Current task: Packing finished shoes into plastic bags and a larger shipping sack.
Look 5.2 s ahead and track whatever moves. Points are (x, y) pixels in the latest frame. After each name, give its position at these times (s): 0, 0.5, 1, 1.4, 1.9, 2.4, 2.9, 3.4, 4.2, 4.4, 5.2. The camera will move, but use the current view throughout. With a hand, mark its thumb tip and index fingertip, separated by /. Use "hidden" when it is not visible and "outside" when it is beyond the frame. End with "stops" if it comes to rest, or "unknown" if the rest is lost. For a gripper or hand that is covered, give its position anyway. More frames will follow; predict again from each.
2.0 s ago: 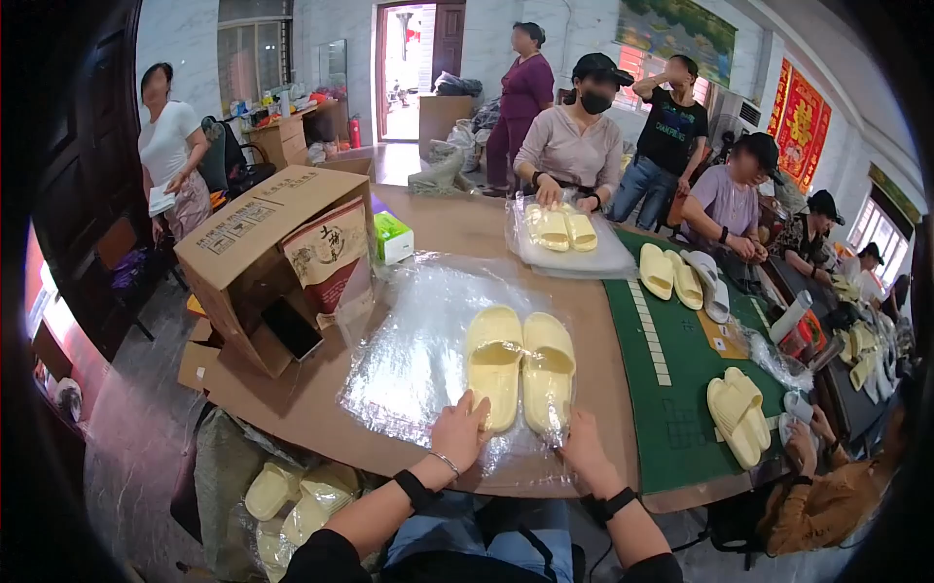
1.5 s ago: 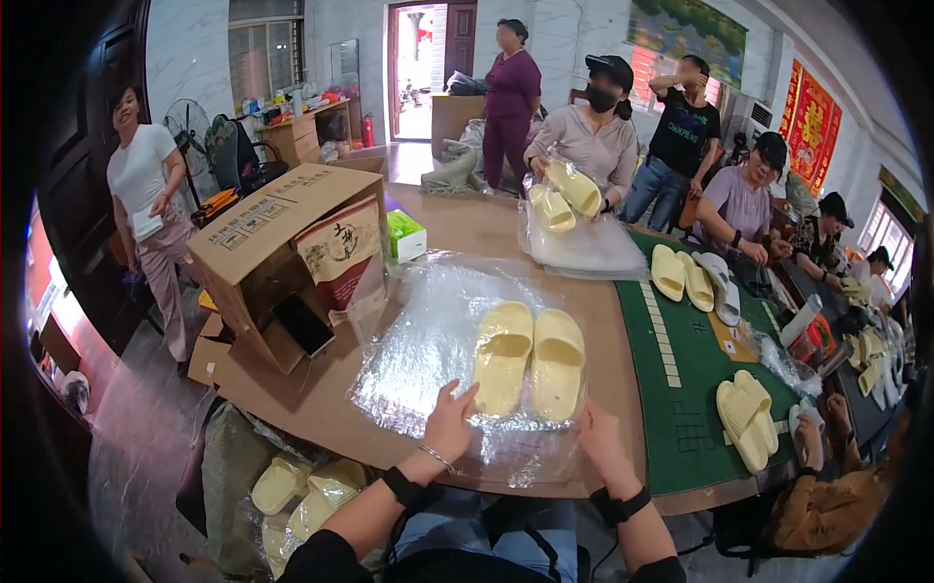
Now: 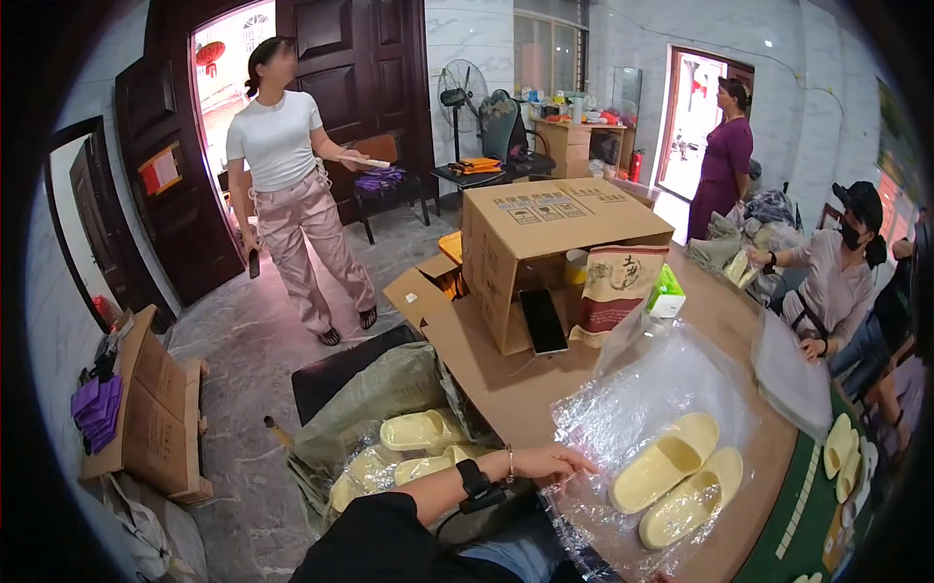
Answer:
bagged pair of yellow slippers: (676, 480) (672, 491) (684, 483) (681, 494) (678, 511) (638, 458) (373, 445) (457, 444) (433, 468) (423, 462) (426, 456)
left hand: (571, 475)/(600, 466) (591, 480)/(583, 491) (598, 489)/(580, 466) (625, 495)/(640, 499) (633, 499)/(645, 505) (526, 449)/(562, 464) (306, 444)/(325, 447) (514, 443)/(522, 446) (438, 482)/(429, 437) (442, 482)/(428, 439) (485, 532)/(478, 507)
right hand: outside/(663, 574) outside/(659, 580) (655, 578)/(674, 570) (645, 575)/(653, 563) (608, 580)/(610, 571) (634, 577)/(667, 555) (606, 558)/(640, 529) (596, 556)/(631, 533) (607, 559)/(639, 534) (606, 557)/(638, 529) unknown

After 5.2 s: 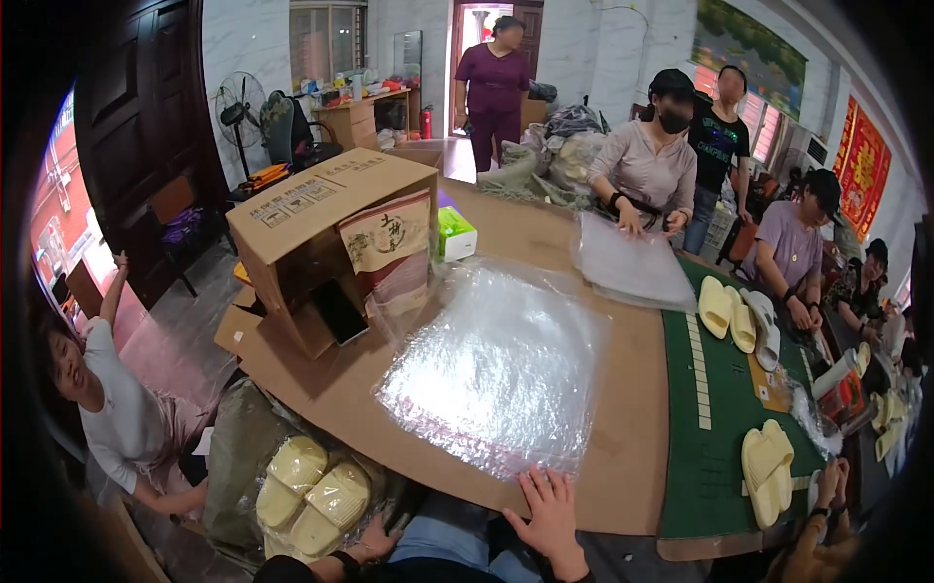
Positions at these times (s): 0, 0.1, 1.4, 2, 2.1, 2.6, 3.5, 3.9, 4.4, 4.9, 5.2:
pair of yellow slippers: (768, 469) (768, 469) (768, 469) (768, 469) (764, 469) (758, 453) (698, 460) (655, 466) (621, 491) (563, 501) (572, 491)
clear plastic bag: (493, 364) (493, 364) (493, 364) (493, 364) (493, 364) (493, 364) (496, 379) (505, 373) (516, 372) (517, 357) (517, 362)
left hand: (403, 530)/(385, 510) (397, 538)/(377, 524) (428, 566)/(416, 559) (415, 543)/(401, 534) (412, 533)/(424, 522) (424, 489)/(440, 469) (473, 447)/(483, 422) (478, 429)/(483, 417) (502, 419)/(496, 422) (532, 413)/(531, 415) (540, 412)/(542, 413)

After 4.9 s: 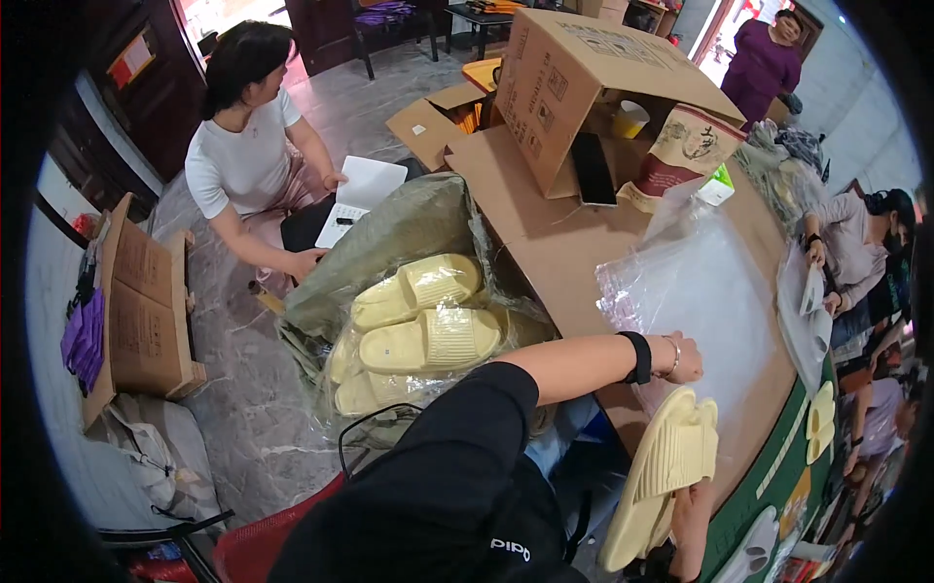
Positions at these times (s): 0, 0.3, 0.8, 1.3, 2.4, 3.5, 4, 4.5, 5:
pair of yellow slippers: (664, 474) (666, 468) (672, 466) (698, 398) (680, 359) (697, 375) (684, 379) (696, 374) (709, 375)
clear plastic bag: (693, 321) (692, 325) (712, 350) (706, 372) (694, 345) (703, 366) (691, 374) (700, 369) (715, 370)
left hand: (687, 380)/(682, 380) (698, 385)/(693, 386) (697, 412)/(704, 409) (702, 448)/(719, 437) (635, 396)/(665, 356) (649, 394)/(662, 351) (653, 392)/(660, 344) (650, 379)/(664, 354) (666, 379)/(683, 337)
right hand: (678, 478)/(677, 470) (685, 476)/(684, 488) (690, 469)/(690, 477) (701, 413)/(704, 413) (664, 425)/(680, 413) (709, 451)/(718, 440) (644, 459)/(697, 431) (673, 439)/(704, 439) (699, 442)/(719, 434)

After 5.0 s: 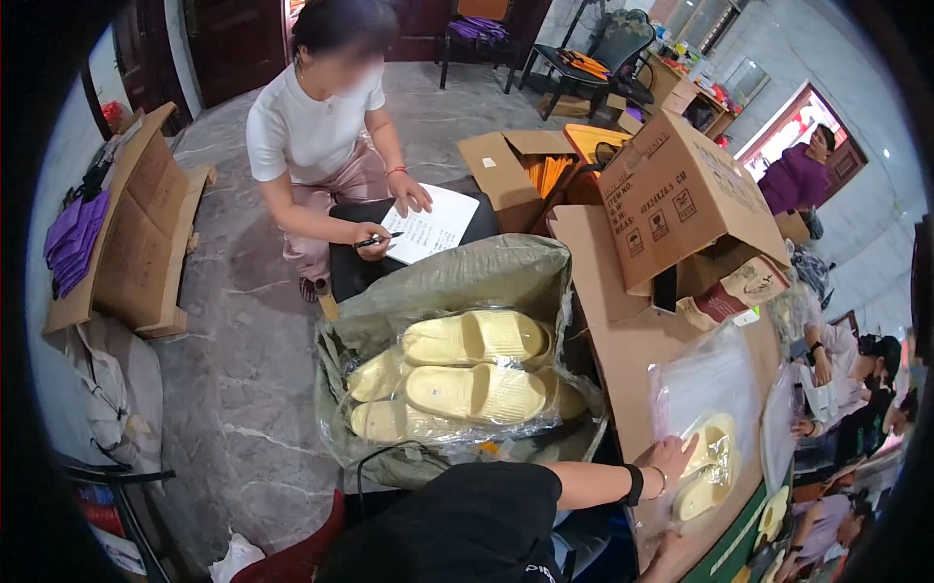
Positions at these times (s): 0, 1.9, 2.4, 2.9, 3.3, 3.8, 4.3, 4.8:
pair of yellow slippers: (706, 468) (705, 468) (739, 485) (753, 482) (761, 466) (750, 456) (588, 436) (456, 395)
clear plastic bag: (703, 463) (696, 474) (724, 495) (735, 485) (747, 474) (742, 458) (582, 435) (450, 394)
left hand: (671, 465)/(694, 433) (683, 471)/(658, 466) (704, 501)/(707, 485) (687, 451)/(694, 448) (680, 462)/(700, 472) (690, 437)/(703, 447) (522, 401)/(529, 405) (412, 382)/(417, 381)
right hand: (679, 521)/(695, 516) (680, 532)/(671, 522) (716, 541)/(721, 521) (710, 540)/(715, 527) (715, 522)/(721, 512) (675, 516)/(701, 507) (584, 513)/(601, 481) (525, 476)/(538, 445)

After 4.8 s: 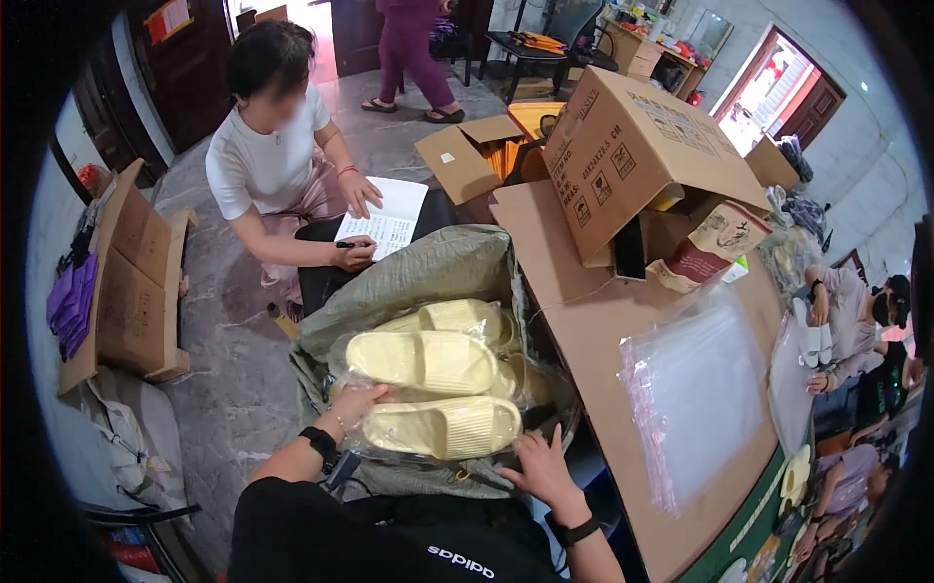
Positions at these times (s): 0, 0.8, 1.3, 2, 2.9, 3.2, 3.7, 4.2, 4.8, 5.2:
pair of yellow slippers: (432, 394) (448, 379) (460, 382) (487, 393) stops
clear plastic bag: (426, 394) (438, 379) (447, 384) (474, 394) stops
pair of light grey slippers: hidden hidden hidden hidden outside (732, 581) (722, 575) (714, 556) (700, 527) (700, 527)
left hand: (384, 386)/(390, 386) (474, 421)/(495, 354) (508, 423)/(522, 379) (577, 485)/(574, 476) (668, 475)/(685, 463) unknown
right hand: (504, 469)/(513, 436) (528, 509)/(524, 505) (533, 511)/(528, 508) (704, 525)/(717, 513) (720, 567)/(720, 581) (731, 580)/outside (726, 559)/(714, 570) (726, 565)/(724, 568) (709, 574)/(707, 577) (721, 555)/(728, 572)

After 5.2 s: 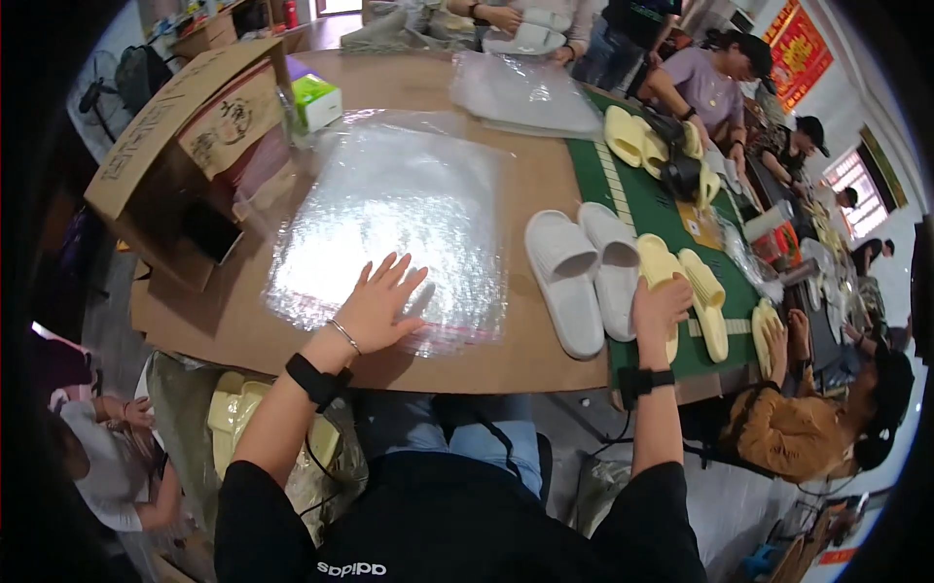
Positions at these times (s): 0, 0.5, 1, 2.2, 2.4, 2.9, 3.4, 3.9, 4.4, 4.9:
pair of light grey slippers: (587, 277) (587, 271) (573, 315) (477, 425) (480, 426) (491, 358) (450, 273) (436, 245) (443, 251) (424, 233)
clear plastic bag: (394, 233) (394, 238) (387, 237) (427, 250) (428, 248) (449, 254) (434, 276) (430, 259) (445, 259) (424, 240)
left hand: (416, 320)/(419, 270) (373, 290)/(380, 267) (392, 332)/(408, 268) (422, 248)/(425, 245) (429, 251)/(435, 238) (461, 308)/(488, 281) (487, 366)/(515, 335) (437, 365)/(441, 311) (412, 352)/(429, 324) (380, 347)/(397, 319)
right hand: (639, 277)/(670, 278) (594, 259)/(606, 266) (592, 316)/(587, 310) (506, 433)/(502, 417) (515, 433)/(509, 412) (514, 351)/(529, 355) (458, 304)/(459, 289) (447, 322)/(458, 263) (447, 334)/(451, 274) (455, 306)/(479, 264)

